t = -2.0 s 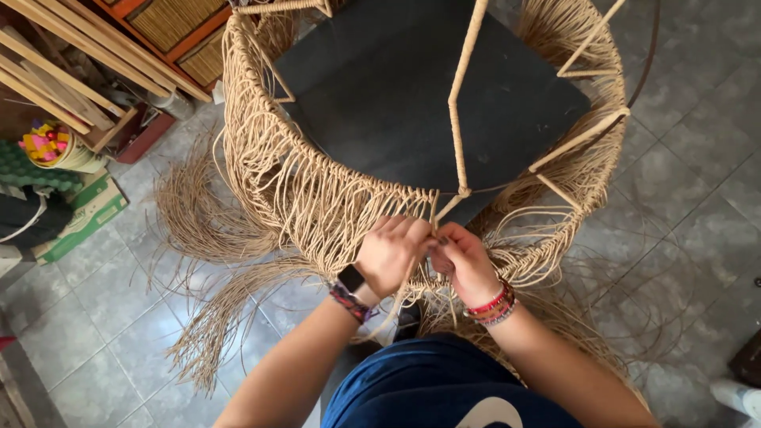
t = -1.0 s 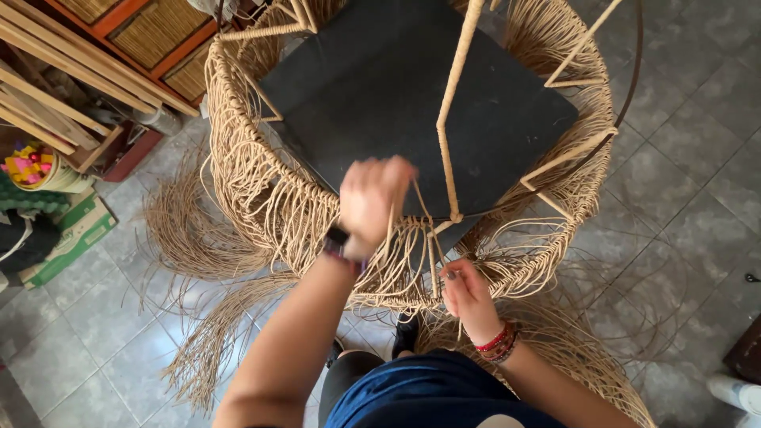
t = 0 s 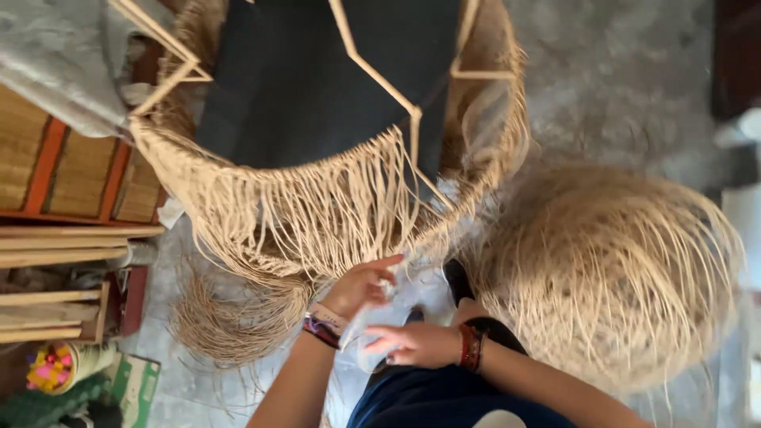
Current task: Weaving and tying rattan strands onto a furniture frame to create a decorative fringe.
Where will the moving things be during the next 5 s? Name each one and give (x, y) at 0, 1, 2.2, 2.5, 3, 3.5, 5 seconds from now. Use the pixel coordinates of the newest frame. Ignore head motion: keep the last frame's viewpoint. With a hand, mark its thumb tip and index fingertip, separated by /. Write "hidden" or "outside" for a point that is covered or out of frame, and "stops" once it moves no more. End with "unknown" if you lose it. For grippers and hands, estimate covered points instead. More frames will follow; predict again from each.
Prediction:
left hand: (379, 281)/(398, 257) (671, 351)/(685, 356) outside outside outside outside outside
right hand: (392, 358)/(367, 330) (660, 368)/(669, 354) outside outside outside outside outside

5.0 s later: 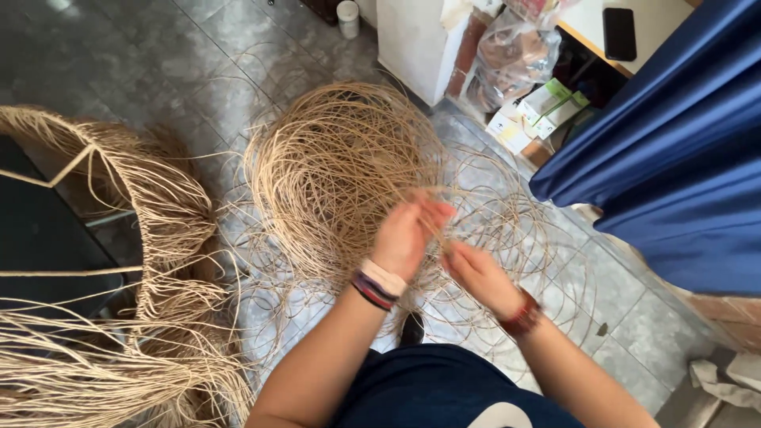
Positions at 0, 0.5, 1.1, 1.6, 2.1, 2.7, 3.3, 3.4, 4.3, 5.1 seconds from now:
long rattan strand: (436, 232) (436, 234) (448, 250) (446, 247) (463, 270) (393, 285) (241, 345) (193, 349) (37, 396) (33, 299)
left hand: (418, 199)/(428, 202) (399, 192)/(419, 189) (419, 212)/(438, 209) (440, 218)/(465, 216) (469, 282)/(463, 210) (379, 309)/(349, 253) (238, 373)/(229, 346) outside/(153, 425) outside (26, 329)/(39, 332)
right hand: (448, 255)/(444, 272) (461, 254)/(452, 269) (470, 268)/(452, 276) (464, 273)/(448, 285) (478, 276)/(487, 289) (432, 280)/(434, 280) (250, 347)/(258, 338) (247, 309)/(265, 304) (69, 346)/(97, 338) (31, 276)/(33, 290)

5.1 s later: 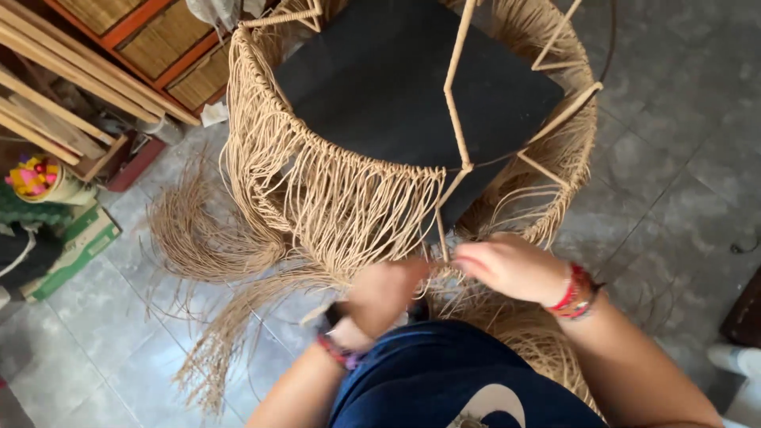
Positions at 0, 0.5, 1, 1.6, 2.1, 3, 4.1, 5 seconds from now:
long rattan strand: (442, 266) (427, 244) (471, 239) (443, 189) (460, 202) (451, 206) (448, 225) (450, 241)
left hand: (415, 270)/(411, 276) (373, 254)/(376, 251) (420, 272)/(409, 236) (449, 200)/(441, 205) (462, 210)/(469, 210) (450, 236)/(446, 253) (470, 278)/(472, 290) (463, 272)/(476, 275)
right hand: (466, 264)/(447, 253) (495, 240)/(481, 243) (507, 218)/(491, 218) (453, 172)/(444, 164) (472, 225)/(468, 227) (459, 219)/(454, 216) (451, 209)/(447, 212) (451, 211)/(447, 213)

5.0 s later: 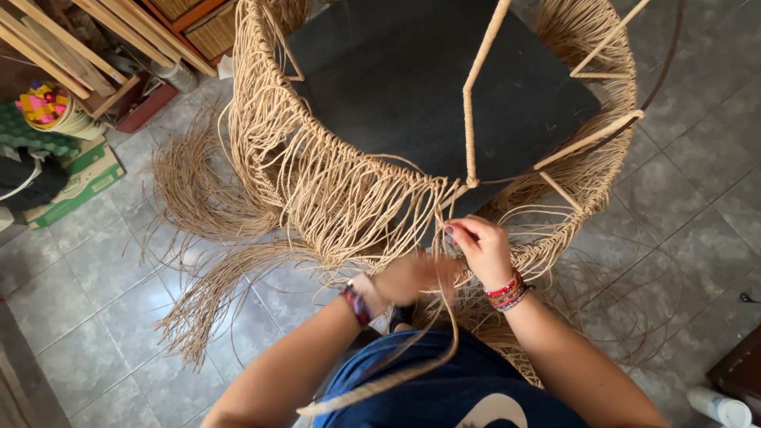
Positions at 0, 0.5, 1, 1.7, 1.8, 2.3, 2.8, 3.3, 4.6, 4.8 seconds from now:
long rattan strand: (440, 256) (437, 254) (429, 266) (436, 251) (434, 249) (437, 246) (438, 240) (450, 217) (440, 217) (435, 218)
left hand: (448, 291)/(460, 297) (438, 304)/(440, 315) (442, 251)/(453, 265) (437, 299)/(435, 317) (440, 281)/(440, 301) (435, 280)/(440, 291) (426, 281)/(415, 281) (454, 186)/(446, 187) (429, 231)/(433, 243) (433, 235)/(432, 244)
right hand: (447, 224)/(443, 225) (448, 225)/(442, 224) (446, 222)/(442, 222) (446, 223)/(442, 225) (448, 224)/(443, 227) (447, 223)/(442, 226) (444, 227)/(438, 227) (467, 221)/(461, 216) (457, 194)/(445, 181) (451, 186)/(441, 180)

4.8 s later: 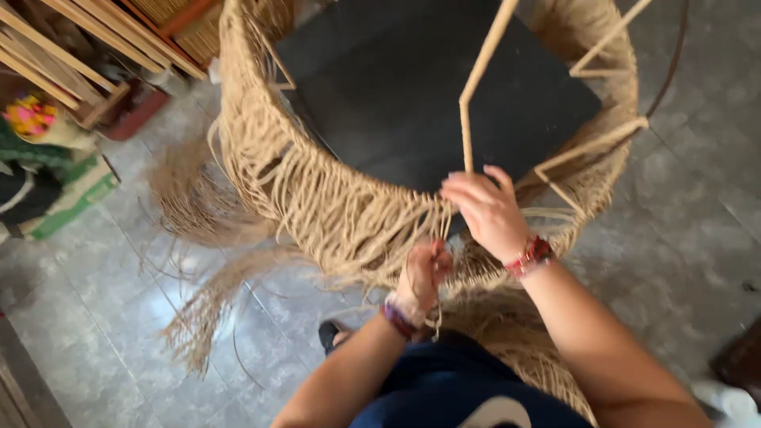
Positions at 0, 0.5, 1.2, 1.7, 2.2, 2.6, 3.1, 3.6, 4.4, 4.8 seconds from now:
left hand: (437, 253)/(437, 262) (354, 244)/(353, 247) (404, 196)/(393, 187) (404, 195)/(407, 175) (305, 230)/(305, 205) (361, 242)/(352, 218) (398, 195)/(397, 182) (437, 286)/(447, 282) (439, 350)/(453, 358) (390, 258)/(404, 252)
right hand: (454, 205)/(444, 200) (451, 207)/(447, 201) (438, 212)/(462, 215) (446, 209)/(457, 209) (442, 205)/(453, 204) (435, 216)/(437, 193) (451, 209)/(449, 193) (444, 285)/(456, 255) (439, 363)/(446, 344) (449, 261)/(448, 232)

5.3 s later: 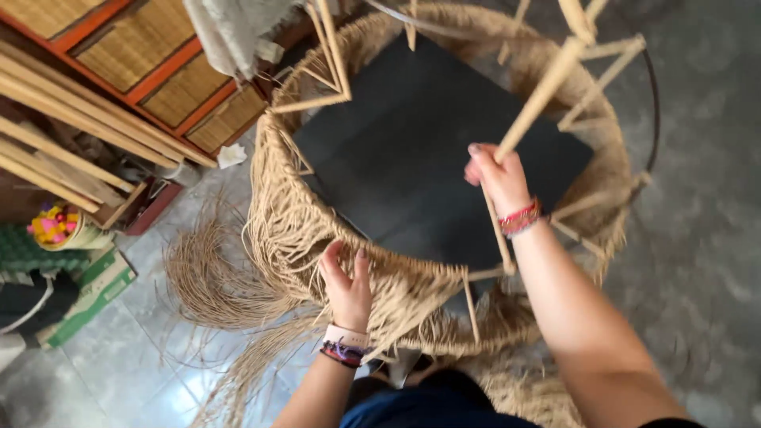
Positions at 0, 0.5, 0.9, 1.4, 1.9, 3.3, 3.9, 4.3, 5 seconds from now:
round metal frame with rattan fringe: (442, 184) (422, 169) (405, 166) (409, 161) (391, 195) stops
left hand: (360, 250)/(343, 241) (345, 226)/(337, 239) (303, 192)/(296, 194) (306, 182)/(297, 185) (301, 194)/(271, 184) (215, 254)/(216, 259) (234, 283)/(249, 287) (325, 332)/(333, 334) outside
right hand: (471, 145)/(471, 161) (484, 130)/(484, 169) (451, 138)/(439, 177) (443, 144)/(426, 179) (403, 254)/(414, 236) (266, 266)/(268, 268) (270, 304)/(289, 284) (352, 417)/(372, 389) outside

